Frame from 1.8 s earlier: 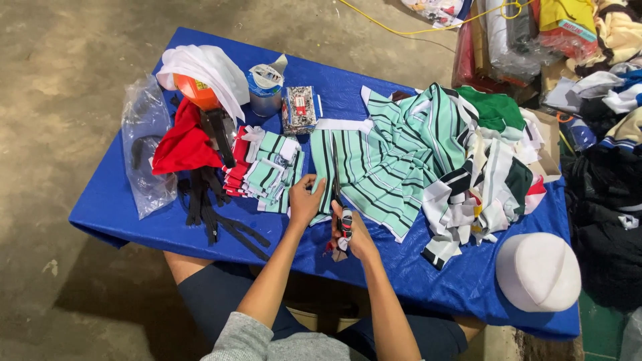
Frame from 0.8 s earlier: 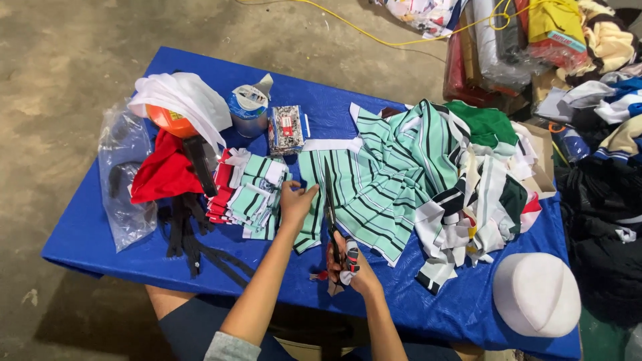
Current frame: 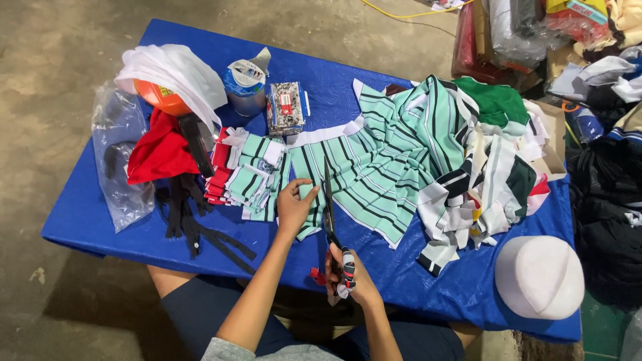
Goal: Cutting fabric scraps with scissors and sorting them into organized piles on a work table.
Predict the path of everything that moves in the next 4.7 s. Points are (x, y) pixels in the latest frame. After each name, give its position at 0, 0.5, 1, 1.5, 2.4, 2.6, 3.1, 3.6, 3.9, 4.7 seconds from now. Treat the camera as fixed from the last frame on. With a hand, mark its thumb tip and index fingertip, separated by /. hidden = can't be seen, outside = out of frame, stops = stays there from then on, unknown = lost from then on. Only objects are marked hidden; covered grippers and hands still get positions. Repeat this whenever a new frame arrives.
right hand: (328, 243)/(327, 270) (326, 248)/(325, 278) (324, 247)/(327, 278) (323, 250)/(320, 276) (323, 251)/(322, 282) (325, 252)/(323, 280) (325, 249)/(321, 278) (322, 249)/(321, 279) (324, 246)/(322, 275) (330, 245)/(322, 270)

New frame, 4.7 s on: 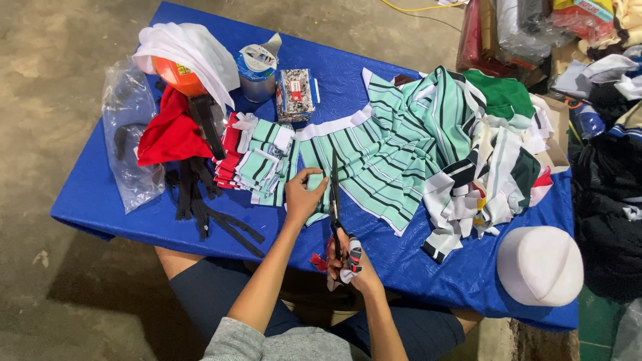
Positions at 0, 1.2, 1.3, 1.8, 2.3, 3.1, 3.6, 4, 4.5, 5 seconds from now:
large tailor's scissors with cloth-wrapped handles: (335, 216) (346, 205) (346, 205) (346, 204) (361, 212) (357, 224) (355, 218) (351, 217) (348, 217) (346, 216)
large mint green striped fabric: (392, 150) (395, 147) (395, 146) (396, 147) (399, 148) (398, 149) (407, 154) stops
left hand: (326, 180)/(322, 172) (322, 180)/(317, 170) (322, 181)/(317, 167) (318, 172)/(291, 161) (318, 157)/(312, 174) (381, 152)/(360, 143) (403, 178)/(397, 162) (324, 156)/(319, 155) (330, 169)/(318, 170) (327, 167)/(321, 159)
right hand: (336, 231)/(327, 255) (343, 229)/(338, 225) (345, 229)/(340, 227) (353, 225)/(351, 238) (371, 227)/(372, 253) (357, 228)/(363, 258) (358, 227)/(362, 255) (361, 231)/(358, 254) (356, 233)/(350, 255) (351, 232)/(345, 256)

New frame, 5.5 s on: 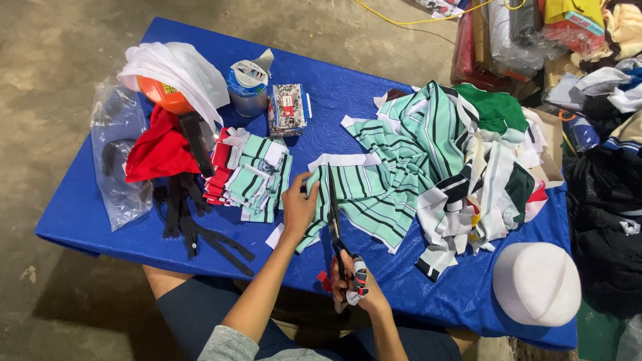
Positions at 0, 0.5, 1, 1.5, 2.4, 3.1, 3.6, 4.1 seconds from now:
large tailor's scissors with cloth-wrapped handles: (336, 235) (335, 234) (334, 228) (332, 225) (331, 220) (332, 218) stops
right hand: (340, 250)/(336, 278) (335, 251)/(338, 282) (336, 244)/(339, 277) (333, 242)/(335, 274) (330, 238)/(333, 270) (330, 233)/(328, 261) (332, 231)/(326, 258) (333, 228)/(325, 253)

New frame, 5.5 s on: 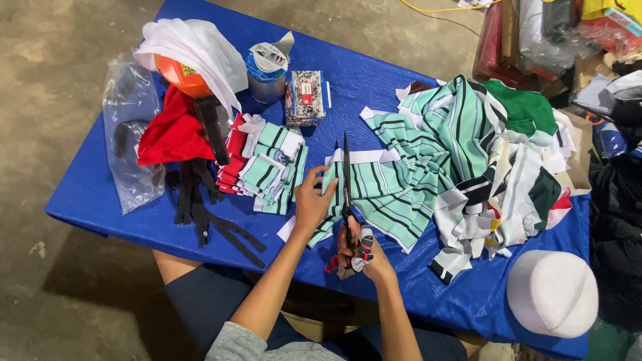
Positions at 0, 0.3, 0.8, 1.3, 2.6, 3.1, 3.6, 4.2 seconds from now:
large tailor's scissors with cloth-wrapped handles: (347, 205) (347, 204) (348, 201) (348, 198) (344, 189) (343, 188) (380, 185) (399, 178)
narrow mint green striped fabric strip: hidden hidden hidden hidden (323, 205) (322, 205) (327, 205) (320, 225)
left hand: (334, 181)/(327, 170) (334, 182)/(327, 170) (334, 181)/(328, 169) (330, 181)/(329, 167) (331, 182)/(329, 166) (330, 182)/(329, 166) (326, 180)/(324, 162) (350, 199)/(347, 178)
right hand: (350, 214)/(337, 237) (350, 214)/(338, 237) (352, 212)/(341, 235) (352, 210)/(342, 233) (337, 201)/(340, 227) (338, 193)/(333, 222) (372, 222)/(376, 229) (367, 214)/(380, 189)

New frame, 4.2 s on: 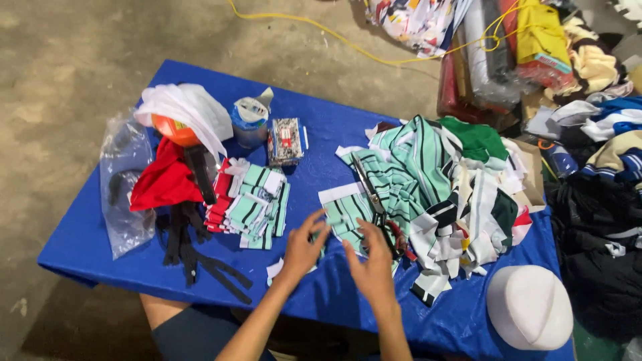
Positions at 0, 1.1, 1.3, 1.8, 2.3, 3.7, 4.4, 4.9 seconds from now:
narrow mint green striped fabric strip: (304, 256) (322, 293) (322, 296) (326, 299) (323, 308) (321, 309) (323, 305) (321, 303)
left hand: (329, 229)/(326, 210) (330, 301)/(323, 309) (328, 306)/(327, 310) (328, 308)/(328, 318) (327, 307)/(317, 290) (324, 307)/(316, 286) (328, 308)/(330, 303) (322, 302)/(316, 284)
right hand: (345, 241)/(356, 218) (341, 306)/(339, 307) (350, 303)/(341, 311) (342, 313)/(350, 289) (331, 323)/(338, 309) (340, 313)/(336, 309) (349, 310)/(340, 305) (325, 325)/(331, 311)

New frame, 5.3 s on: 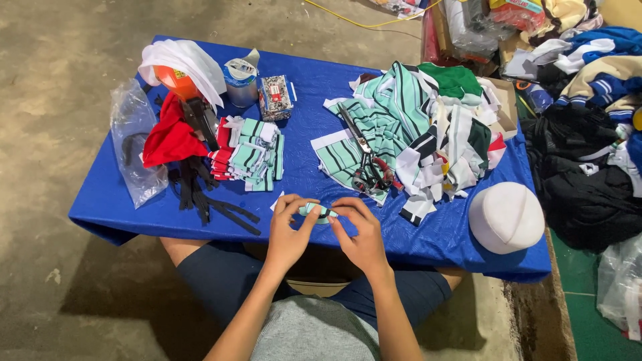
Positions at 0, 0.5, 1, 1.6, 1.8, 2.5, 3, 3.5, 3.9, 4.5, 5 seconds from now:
left hand: (320, 209)/(320, 205) (317, 209)/(314, 215) (318, 203)/(310, 198) (324, 209)/(320, 214) (322, 205)/(322, 205) (318, 202)/(315, 197) (310, 200)/(307, 201) (315, 200)/(310, 194) (320, 206)/(322, 203) (321, 208)/(321, 211) (316, 206)/(318, 204)
right hand: (330, 216)/(327, 215) (331, 212)/(345, 194) (329, 216)/(324, 209) (337, 210)/(332, 196) (338, 207)/(337, 190) (332, 210)/(335, 193) (324, 214)/(331, 200) (326, 216)/(320, 205) (332, 213)/(325, 206) (335, 208)/(340, 188) (329, 217)/(321, 207)

